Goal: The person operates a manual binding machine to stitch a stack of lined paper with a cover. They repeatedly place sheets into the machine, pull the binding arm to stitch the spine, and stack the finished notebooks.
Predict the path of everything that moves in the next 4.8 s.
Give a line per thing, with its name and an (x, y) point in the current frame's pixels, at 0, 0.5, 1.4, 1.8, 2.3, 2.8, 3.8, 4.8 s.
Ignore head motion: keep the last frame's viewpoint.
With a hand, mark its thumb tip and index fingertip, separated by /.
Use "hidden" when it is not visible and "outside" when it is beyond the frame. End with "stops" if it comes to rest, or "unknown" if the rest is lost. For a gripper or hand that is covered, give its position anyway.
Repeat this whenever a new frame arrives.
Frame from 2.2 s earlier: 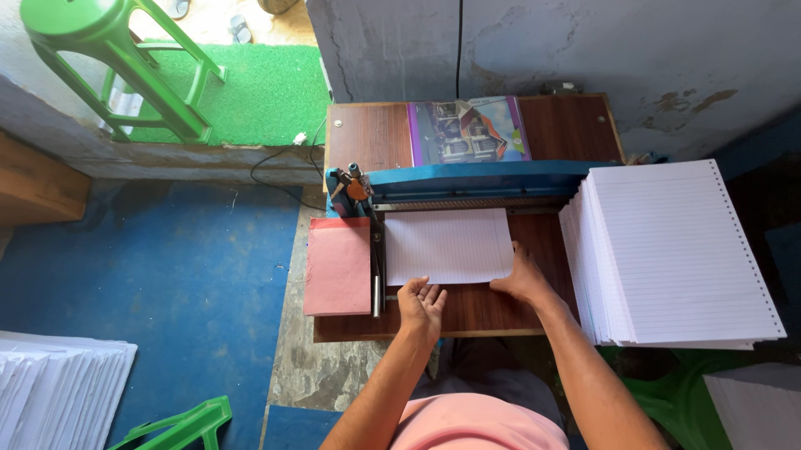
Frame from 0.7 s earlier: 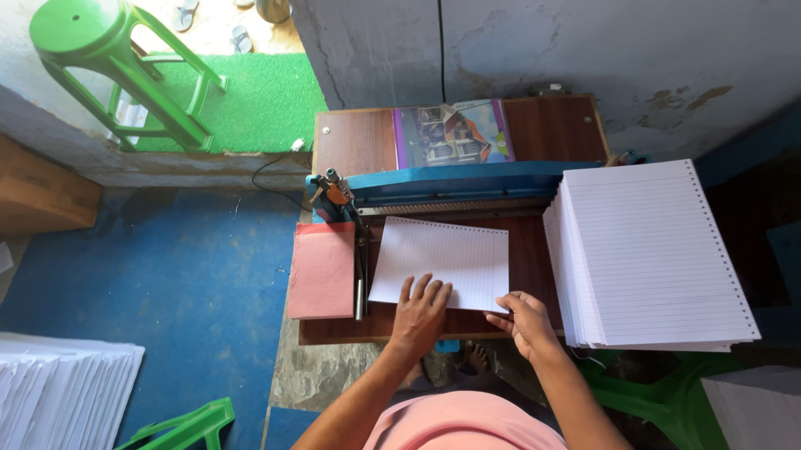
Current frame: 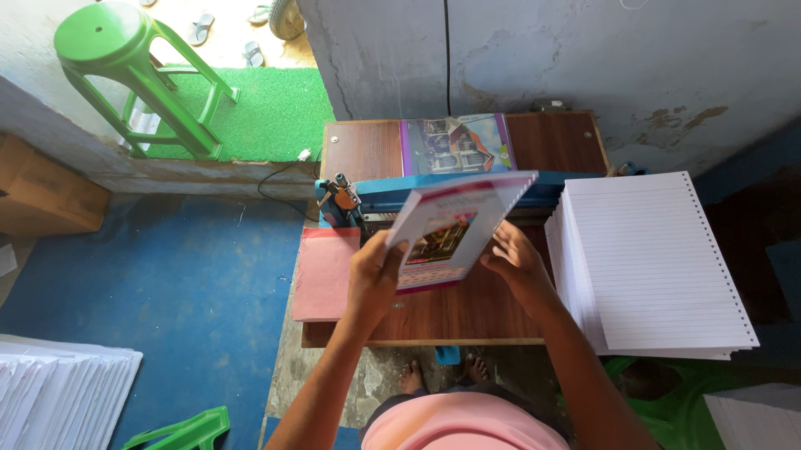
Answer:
lined sheets with light blue cover: (451, 234) (498, 241) (664, 261) (660, 262) (655, 263) (654, 260) (659, 249) (659, 249)
left hand: (404, 243)/(407, 233) (446, 238)/(451, 234) (608, 229)/(596, 225) (609, 230)/(589, 212) (615, 230)/(586, 211) (624, 235)/(589, 217) (401, 123)/(395, 128) (399, 137)/(398, 136)
right hand: (487, 253)/(494, 220) (563, 256)/(557, 244) (740, 268)/(741, 256) (735, 273)/(741, 250) (730, 274)/(738, 251) (723, 264)/(741, 258) (477, 110)/(486, 101) (466, 145)/(467, 128)

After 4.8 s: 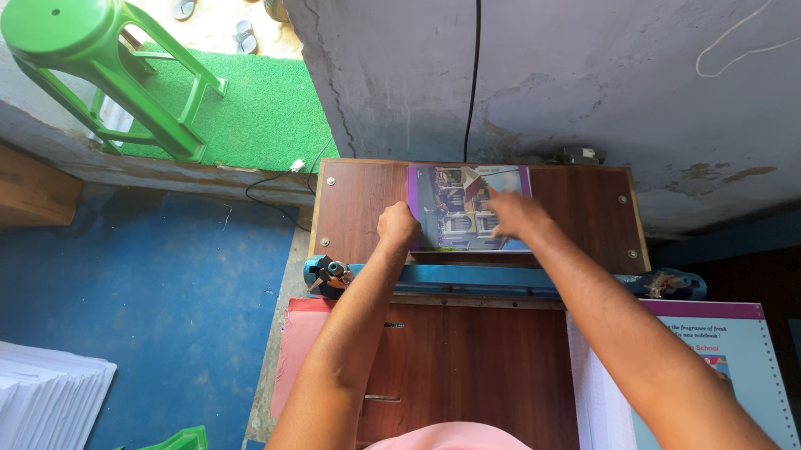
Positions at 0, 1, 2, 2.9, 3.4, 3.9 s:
lined sheets with purple house cover: (469, 207) (468, 208) (465, 180) (482, 241) (479, 336) (473, 380)
left hand: (410, 219)/(409, 215) (411, 220)/(406, 217) (392, 180)/(405, 170) (422, 241)/(423, 228) (400, 342)/(403, 333) (410, 382)/(414, 376)
right hand: (492, 240)/(494, 216) (473, 251)/(472, 240) (485, 196)/(497, 197) (539, 218)/(531, 198) (579, 368)/(579, 354) (562, 423)/(561, 411)

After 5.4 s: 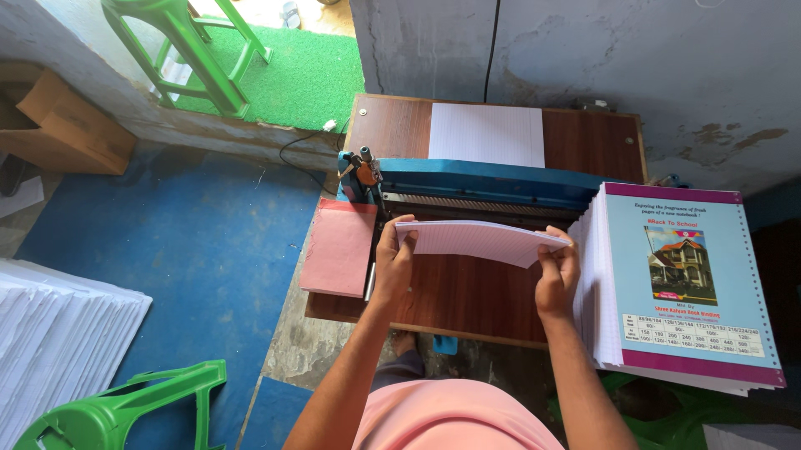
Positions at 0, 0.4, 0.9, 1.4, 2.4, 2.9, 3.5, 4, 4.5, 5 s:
lined sheets with purple house cover: (479, 240) (482, 241) (478, 242) (478, 241) (477, 239) (476, 242) (476, 243) (476, 243) (472, 263) (465, 293)
left hand: (414, 232)/(415, 220) (403, 221)/(415, 214) (404, 235)/(412, 224) (406, 236)/(413, 228) (406, 229)/(413, 228) (403, 234)/(408, 231) (402, 234)/(411, 229) (402, 236)/(410, 230) (391, 263)/(407, 256) (397, 309)/(409, 293)
right hand: (546, 247)/(547, 233) (546, 248)/(548, 230) (542, 249)/(540, 239) (550, 250)/(544, 245) (552, 245)/(548, 245) (553, 246)/(546, 245) (554, 248)/(545, 247) (561, 252)/(547, 245) (553, 283)/(543, 279) (530, 330)/(528, 323)

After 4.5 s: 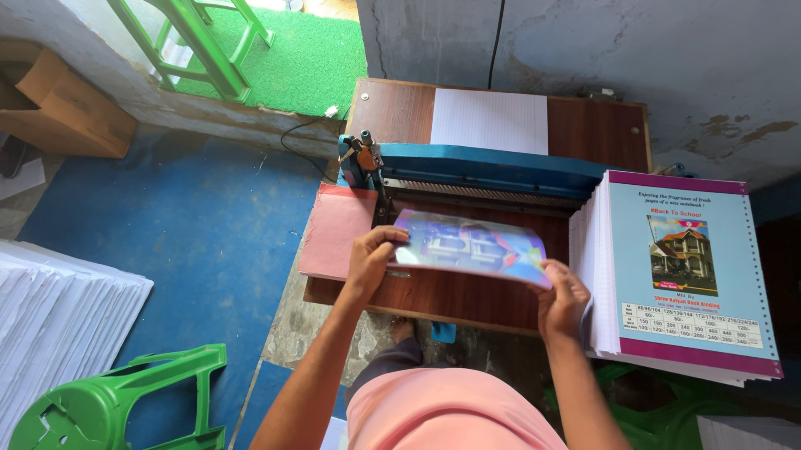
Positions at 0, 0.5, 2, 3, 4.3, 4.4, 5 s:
lined sheets with purple house cover: (471, 247) (463, 279) (468, 239) (451, 230) (447, 228) stops
left hand: (389, 247)/(405, 240) (395, 293)/(407, 278) (402, 246)/(413, 230) (458, 276)/(458, 280) (435, 253)/(433, 262) (434, 255)/(432, 263) (424, 257)/(433, 260)
right hand: (552, 269)/(542, 265) (527, 317)/(526, 310) (524, 272)/(524, 262) (511, 250)/(509, 238) (485, 277)/(504, 248) (485, 276)/(509, 241) (479, 274)/(506, 240)

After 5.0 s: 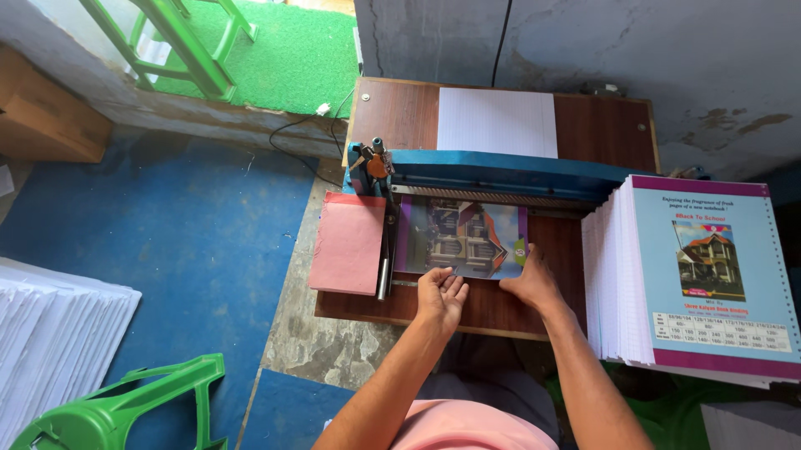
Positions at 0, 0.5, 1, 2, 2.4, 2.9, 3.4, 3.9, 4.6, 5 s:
lined sheets with purple house cover: (461, 238) (461, 236) (461, 237) (461, 238) (462, 242) (466, 256) (486, 249) (510, 189) (703, 278) (711, 280)
left hand: (446, 269)/(452, 268) (446, 267)/(450, 269) (447, 265)/(448, 269) (449, 267)/(447, 274) (449, 282)/(454, 280) (480, 315)/(490, 284) (489, 274)/(510, 251) (492, 203)/(494, 199) (673, 234)/(671, 236) (696, 235)/(678, 226)
right hand: (501, 282)/(526, 246) (500, 283)/(527, 245) (501, 282)/(530, 242) (520, 263)/(522, 259) (521, 273)/(517, 272) (530, 299)/(527, 299) (603, 274)/(558, 275) (621, 242)/(606, 223) outside outside

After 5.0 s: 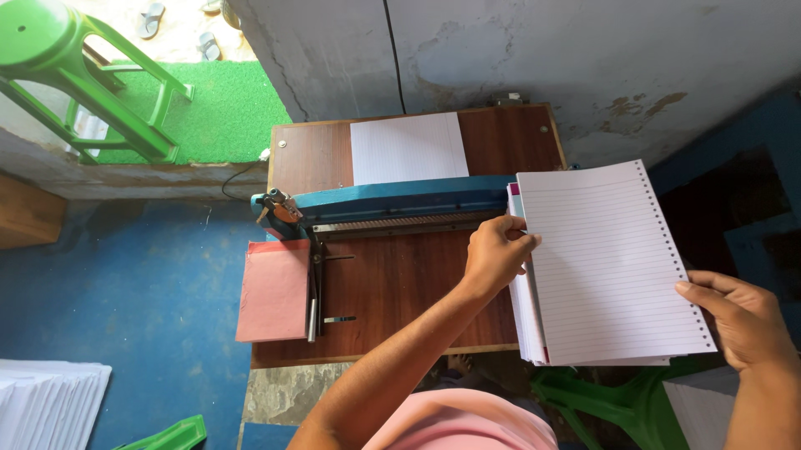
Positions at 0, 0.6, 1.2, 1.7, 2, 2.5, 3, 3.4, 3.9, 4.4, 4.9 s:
lined sheets with purple house cover: (608, 265) (598, 261) (604, 248) stops
bunch of white lined sheets: (408, 149) (408, 149) (408, 149) (408, 149) (408, 149) (408, 149) (405, 149) (404, 148) (406, 146) (405, 136) (408, 112)
left hand: (536, 236)/(529, 228) (536, 240)/(519, 212) (464, 182)/(463, 181) (336, 125)/(340, 126) (330, 133)/(326, 138) (337, 139)/(333, 138) (339, 140)/(339, 142) (339, 141)/(340, 143) (338, 141)/(338, 142) (334, 131)/(327, 135) (336, 117)/(338, 131)
right hand: (684, 289)/(684, 280) (668, 288)/(686, 273) (672, 217)/(686, 204) (443, 86)/(452, 88) (431, 112)/(442, 114) (435, 122)/(446, 125) (437, 130)/(446, 129) (437, 128)/(444, 129) (431, 125)/(438, 125) (426, 109)/(428, 111) (437, 96)/(438, 97)

